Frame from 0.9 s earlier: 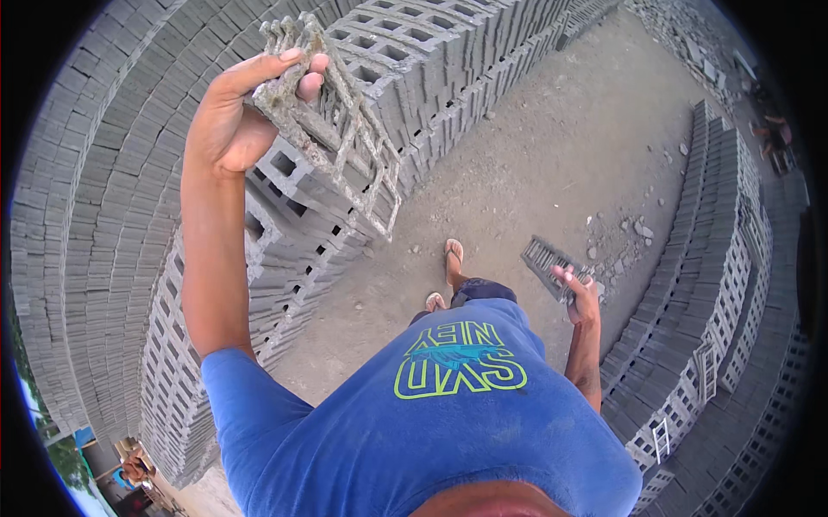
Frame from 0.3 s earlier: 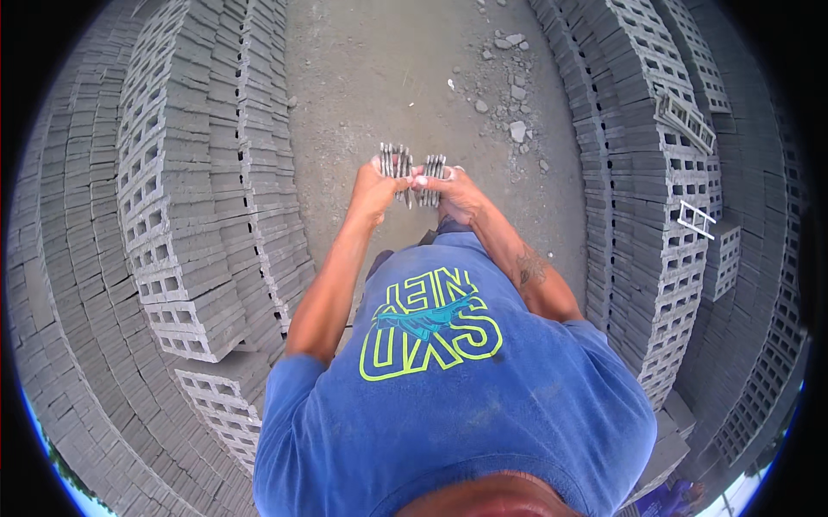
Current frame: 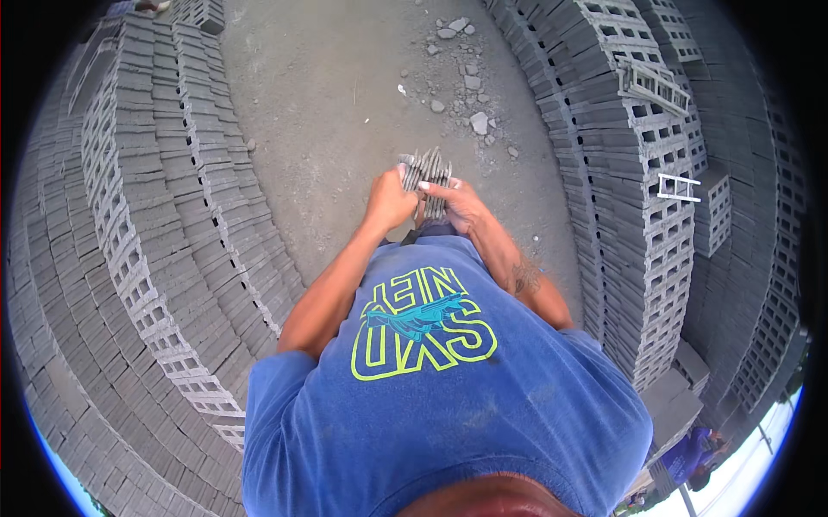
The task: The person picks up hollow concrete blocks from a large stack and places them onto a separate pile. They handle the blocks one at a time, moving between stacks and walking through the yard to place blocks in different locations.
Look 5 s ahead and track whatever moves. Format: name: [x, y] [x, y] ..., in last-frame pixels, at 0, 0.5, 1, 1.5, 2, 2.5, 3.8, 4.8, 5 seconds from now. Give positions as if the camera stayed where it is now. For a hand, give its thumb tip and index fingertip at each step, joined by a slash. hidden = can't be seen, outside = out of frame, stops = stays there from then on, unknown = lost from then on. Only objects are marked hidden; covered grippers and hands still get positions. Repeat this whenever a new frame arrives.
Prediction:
bunch of grey ladder-shaped spacer frames: [413, 173] [401, 110] [252, 51] [217, 19] [310, 36] [243, 15] outside hidden hidden
bunch of grey ladder-shaped spacer frames: [436, 184] [477, 125] [497, 123] [513, 91] [483, 61] [473, 52] outside hidden hidden
left hand: [416, 189]/[409, 175] [399, 81]/[397, 96] [232, 49]/[233, 54] [250, 24]/[244, 31] [284, 29]/[278, 34] [294, 31]/[283, 38] outside unknown
right hand: [424, 186]/[421, 179] [479, 124]/[481, 128] [537, 127]/[539, 133] [514, 77]/[514, 80] [502, 66]/[506, 70] [468, 42]/[470, 45] outside unknown

